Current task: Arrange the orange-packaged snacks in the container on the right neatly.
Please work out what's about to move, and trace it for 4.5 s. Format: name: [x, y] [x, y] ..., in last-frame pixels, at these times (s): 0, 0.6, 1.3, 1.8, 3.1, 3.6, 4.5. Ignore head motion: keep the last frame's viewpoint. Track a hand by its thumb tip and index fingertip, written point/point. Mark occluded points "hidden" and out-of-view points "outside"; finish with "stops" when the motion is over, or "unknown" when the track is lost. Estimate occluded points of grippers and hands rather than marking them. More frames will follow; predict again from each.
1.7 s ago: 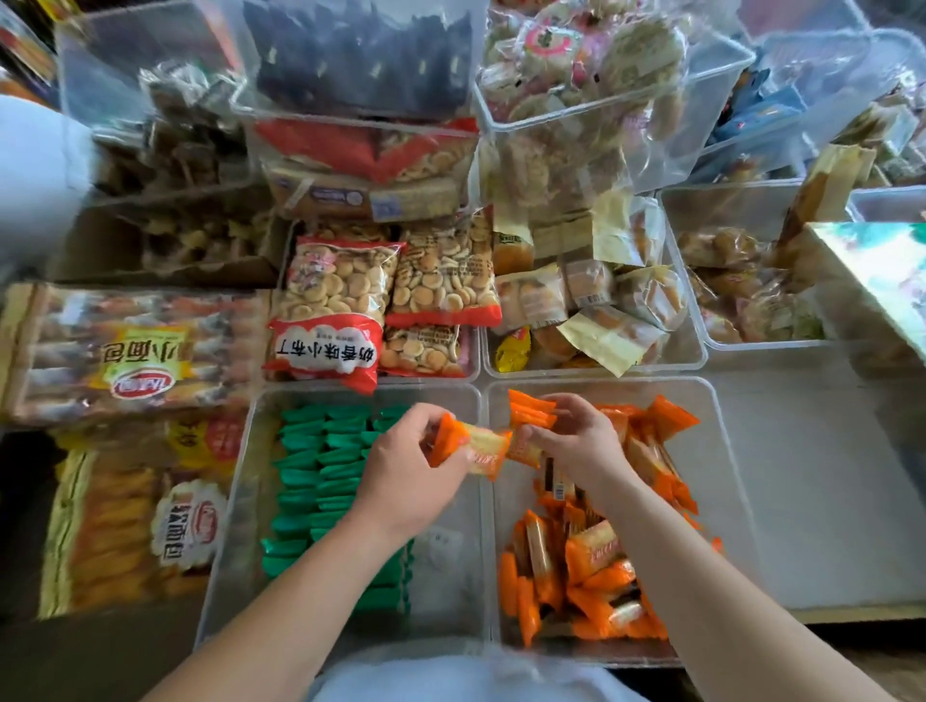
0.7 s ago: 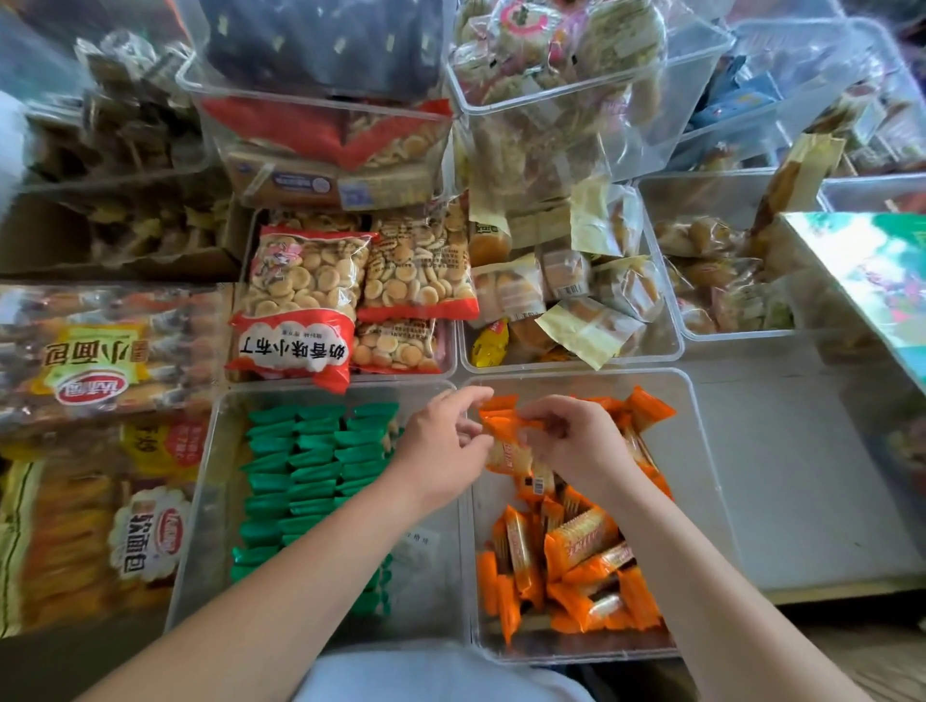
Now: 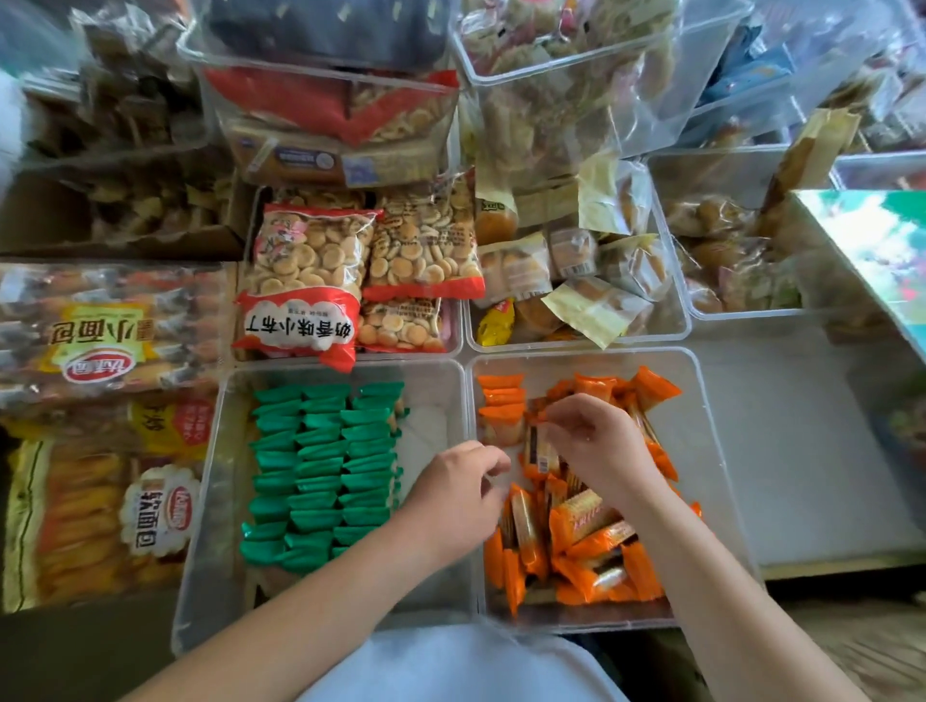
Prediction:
orange snack packet: [580, 517] [597, 502] [765, 562] [697, 555] [632, 560] [574, 419] [503, 426]
orange snack packet: hidden hidden [646, 544] [632, 566] [629, 598] [564, 456] [501, 446]
left hand: [499, 480]/[510, 464] [578, 506]/[578, 488] [629, 540]/[625, 520] [605, 548]/[596, 519] [616, 543]/[599, 480] [479, 446]/[482, 411] [467, 463]/[475, 437]
right hand: [547, 428]/[544, 419] [657, 503]/[652, 495] [807, 557]/[815, 553] [753, 542]/[750, 530] [639, 551]/[641, 514] [565, 452]/[574, 411] [510, 453]/[517, 403]

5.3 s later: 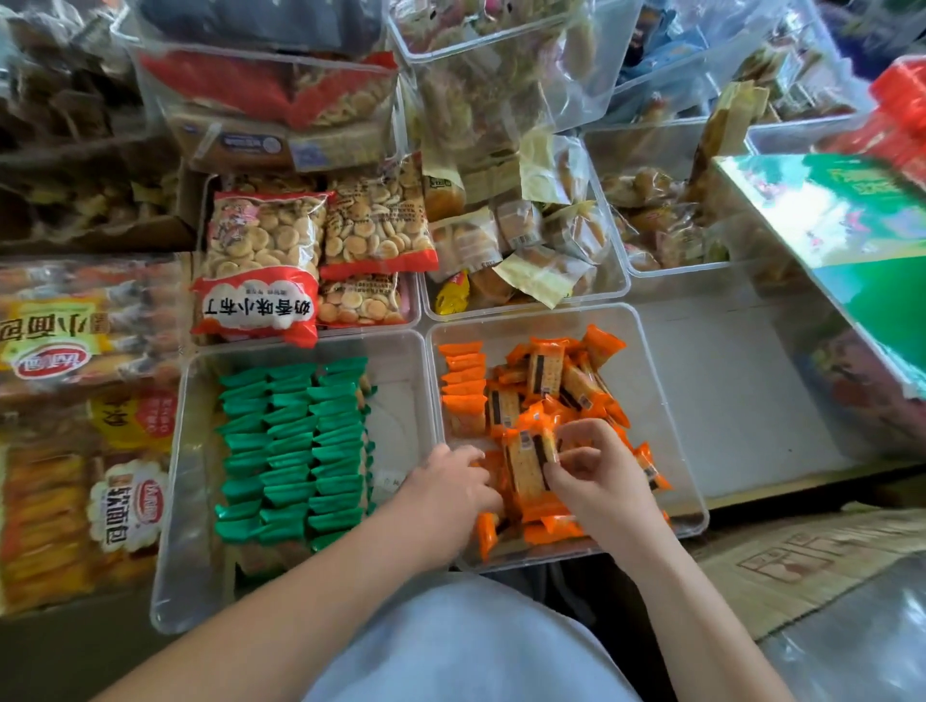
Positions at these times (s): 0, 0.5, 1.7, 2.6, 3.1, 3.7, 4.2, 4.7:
orange snack packet: [532, 468] [605, 476] [563, 510] [587, 492] [580, 452] [587, 467] [577, 475] [603, 475]
orange snack packet: [489, 499] [520, 496] [507, 503] [536, 496] [556, 484] [561, 492] [550, 504] [574, 498]
left hand: [469, 511]/[500, 501] [529, 494]/[524, 483] [504, 470]/[499, 436] [534, 477]/[532, 447] [550, 460]/[553, 447] [485, 507]/[482, 486] [470, 491]/[487, 487] [484, 543]/[488, 487]
right hand: [548, 463]/[556, 435] [617, 487]/[625, 458] [566, 510]/[596, 488] [608, 463]/[600, 448] [554, 456]/[565, 432] [579, 468]/[594, 445] [565, 476]/[584, 450] [597, 469]/[613, 448]

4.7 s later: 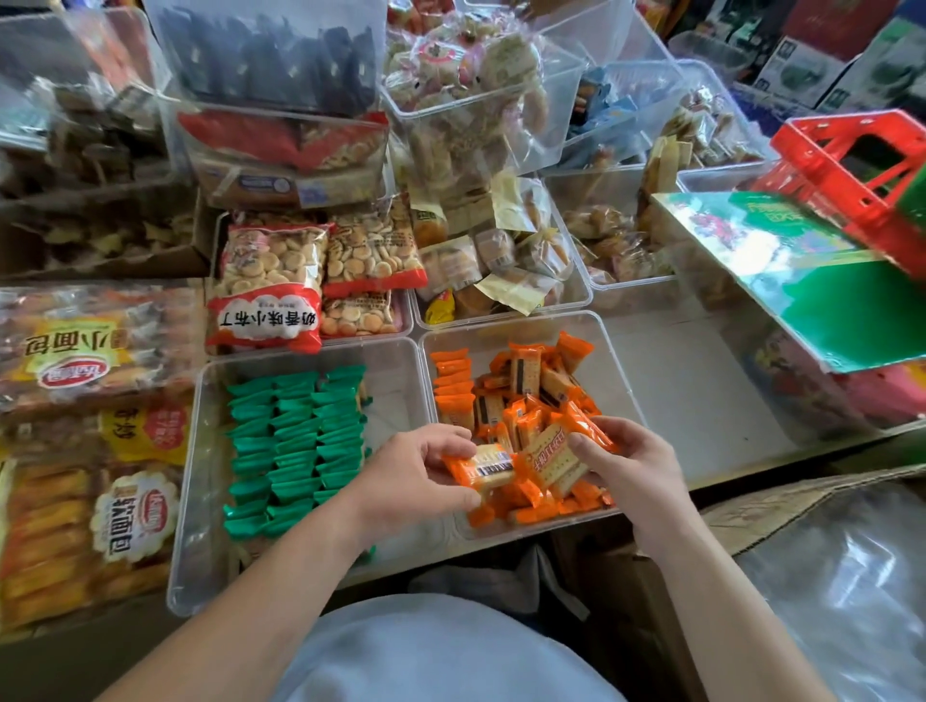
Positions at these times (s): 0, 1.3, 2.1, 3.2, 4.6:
orange snack packet: [576, 437] [484, 393] [464, 412] stops
orange snack packet: [553, 456] [468, 414] [464, 423] stops
orange snack packet: [485, 468] [416, 402] [431, 408] [465, 435] [465, 435]
orange snack packet: hidden [541, 474] [541, 474] [570, 439] [651, 423]
orange snack packet: hidden hidden hidden [507, 451] [588, 416]
left hand: [479, 500]/[479, 454] [396, 390]/[403, 375] [417, 401]/[420, 388] [509, 440]/[498, 447] [611, 436]/[582, 404]
right hand: [570, 432]/[583, 418] [480, 409]/[480, 382] [489, 398]/[482, 375] [574, 414]/[582, 417] [661, 415]/[672, 419]

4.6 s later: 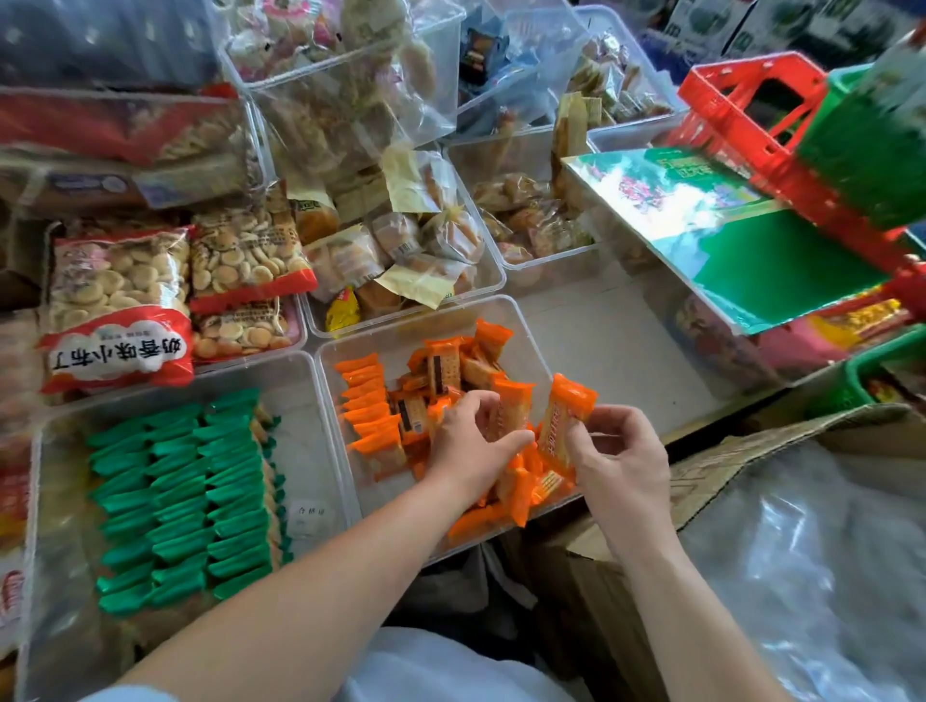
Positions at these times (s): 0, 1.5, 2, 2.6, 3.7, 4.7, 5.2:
orange snack packet: [563, 423] [419, 411] [381, 450] [378, 452] hidden hidden hidden
orange snack packet: [506, 414] [407, 443] [394, 481] [384, 469] hidden hidden hidden
orange snack packet: hidden hidden hidden hidden [417, 454] [393, 489] [382, 508]
orange snack packet: hidden hidden [517, 461] [517, 461] [519, 417] [419, 459] [428, 478]
left hand: [531, 434]/[500, 401] [321, 472]/[308, 426] [334, 485]/[323, 438] [353, 496]/[354, 469] [414, 447]/[409, 441] [377, 454]/[359, 441] [396, 484]/[389, 464]
right hand: [572, 412]/[583, 416] [402, 432]/[417, 411] [386, 471]/[378, 431] [378, 476]/[388, 430] [509, 423]/[533, 414] [419, 463]/[421, 445] [432, 471]/[439, 449]

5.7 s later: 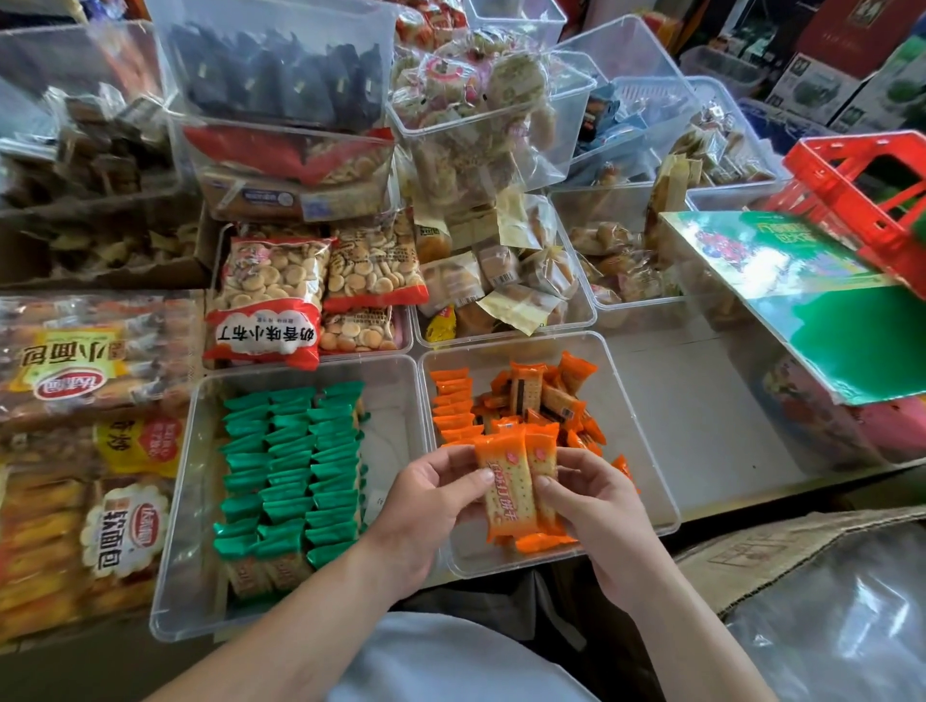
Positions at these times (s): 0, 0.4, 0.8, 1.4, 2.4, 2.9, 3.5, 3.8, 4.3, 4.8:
orange snack packet: [506, 485] [527, 486] [468, 499] [477, 508] hidden hidden hidden hidden hidden hidden
orange snack packet: [543, 475] [540, 456] [466, 477] [475, 488] hidden hidden hidden hidden hidden hidden
orange snack packet: hidden hidden hidden hidden [575, 450] [526, 455] [479, 508] [482, 520] [477, 525] [479, 516]
left hand: [488, 476]/[495, 458] [469, 464]/[472, 447] [418, 478]/[419, 463] [455, 485]/[462, 466] [567, 463]/[561, 450] [505, 468]/[502, 440] [446, 457]/[439, 433] [455, 497]/[455, 482] [462, 491]/[454, 480] [478, 430]/[484, 419]
right hand: [536, 475]/[535, 458] [518, 493]/[537, 455] [465, 513]/[470, 474] [493, 498]/[508, 467] [615, 436]/[619, 424] [539, 445]/[541, 431] [492, 510]/[477, 485] [483, 523]/[475, 505] [476, 507]/[490, 502] [503, 426]/[489, 407]

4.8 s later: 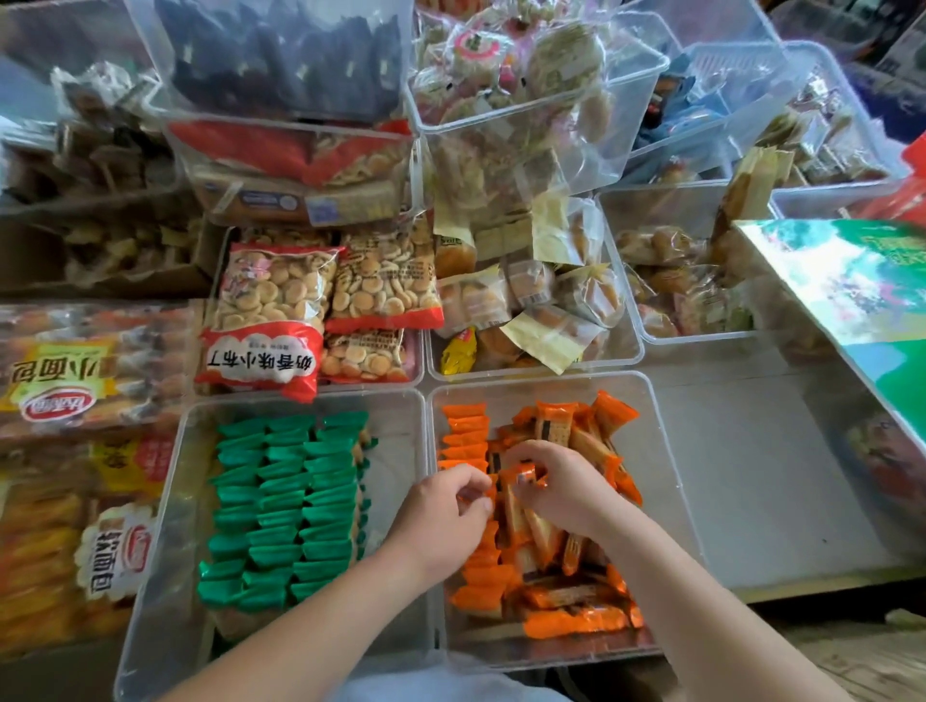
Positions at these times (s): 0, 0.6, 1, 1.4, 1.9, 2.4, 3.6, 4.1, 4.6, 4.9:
orange snack packet: hidden [601, 462] [603, 469] [603, 476] [625, 474] [618, 490] [588, 600] [580, 611] [546, 603] [586, 616]
orange snack packet: hidden hidden hidden hidden hidden [566, 546] [512, 576] [475, 583] [471, 579] [467, 545]
left hand: [487, 493]/[495, 480] [558, 472]/[540, 433] [573, 443]/[522, 417] [585, 451]/[531, 427] [614, 496]/[590, 468] [591, 571]/[580, 532] [517, 577]/[517, 550] [483, 585]/[478, 563] [496, 582]/[486, 538] [480, 561]/[462, 517]
right hand: [519, 482]/[504, 456] [608, 454]/[614, 428] [626, 471]/[623, 454] [621, 472]/[620, 454] [615, 479]/[612, 452] [616, 497]/[608, 475] [581, 562]/[598, 538] [581, 560]/[580, 548] [520, 586]/[544, 528] [560, 565]/[595, 533]

